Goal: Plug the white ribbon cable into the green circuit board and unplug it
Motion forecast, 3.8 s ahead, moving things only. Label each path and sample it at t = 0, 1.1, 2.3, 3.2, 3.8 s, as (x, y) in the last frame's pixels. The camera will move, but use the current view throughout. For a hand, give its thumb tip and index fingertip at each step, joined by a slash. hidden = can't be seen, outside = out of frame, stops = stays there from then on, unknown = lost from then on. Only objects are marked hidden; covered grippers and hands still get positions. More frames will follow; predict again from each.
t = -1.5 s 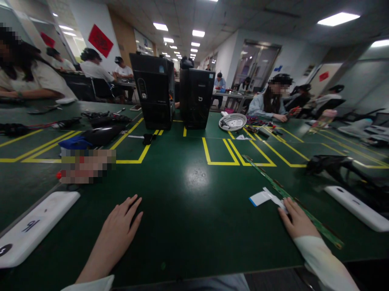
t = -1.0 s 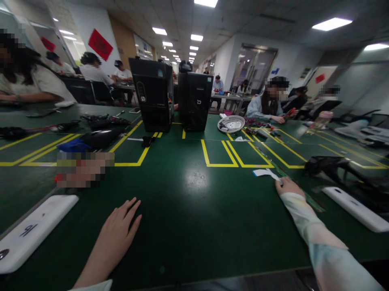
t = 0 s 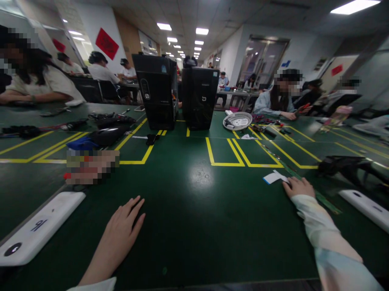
white ribbon cable: (275, 177) (161, 225) stops
long green circuit board: (292, 174) (292, 174) (292, 176) (249, 190) (182, 186)
right hand: (283, 181)/(286, 180) (180, 227)/(173, 208) (285, 179)/(287, 179) (264, 207)/(257, 196) (196, 201)/(192, 190)

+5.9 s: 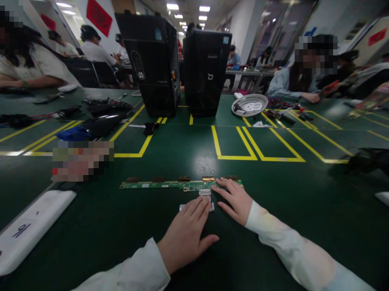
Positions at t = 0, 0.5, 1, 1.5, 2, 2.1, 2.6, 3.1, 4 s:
white ribbon cable: (198, 207) (198, 207) (199, 211) (192, 224) (191, 224) (191, 224) (190, 219) (190, 219) (202, 222)
long green circuit board: (182, 185) (182, 186) (182, 186) (181, 187) (181, 188) (180, 188) (180, 193) (181, 198) (189, 207)
left hand: (220, 239)/(214, 204) (219, 232)/(214, 203) (212, 225)/(215, 203) (205, 218)/(213, 204) (205, 219)/(212, 203) (205, 220)/(212, 204) (188, 197)/(194, 190) (129, 212)/(128, 199) (128, 215)/(128, 198)
right hand: (219, 202)/(212, 188) (220, 202)/(212, 188) (220, 203)/(212, 188) (221, 203)/(212, 188) (220, 203)/(212, 188) (220, 203)/(212, 188) (219, 203)/(212, 188) (218, 202)/(211, 187) (220, 219)/(210, 202)

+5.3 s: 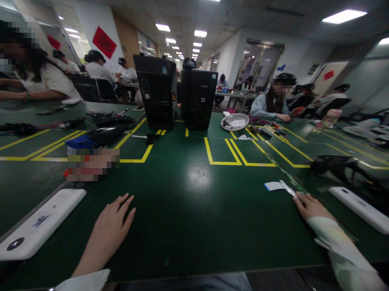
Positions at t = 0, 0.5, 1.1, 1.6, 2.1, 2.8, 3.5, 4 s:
white ribbon cable: (278, 186) (278, 180) (271, 183) (204, 190) (152, 221) stops
long green circuit board: (295, 182) (295, 177) (291, 176) (291, 176) (291, 176) (291, 176) (294, 176) (284, 190)
right hand: (295, 197)/(296, 193) (294, 190)/(295, 187) (285, 191)/(285, 187) (221, 190)/(215, 183) (176, 216)/(167, 203) (193, 196)/(191, 179) (281, 175)/(285, 177) (276, 197)/(274, 187)

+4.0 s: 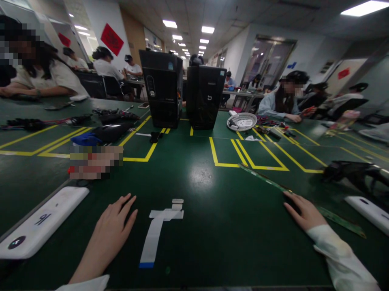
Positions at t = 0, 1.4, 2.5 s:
long green circuit board: (296, 198) (183, 184) (185, 182)
left hand: (135, 212)/(133, 197) (135, 211)/(135, 197) (170, 220)/(182, 208)
right hand: (285, 203)/(283, 193) (183, 207)/(180, 191) (216, 198)/(209, 188)

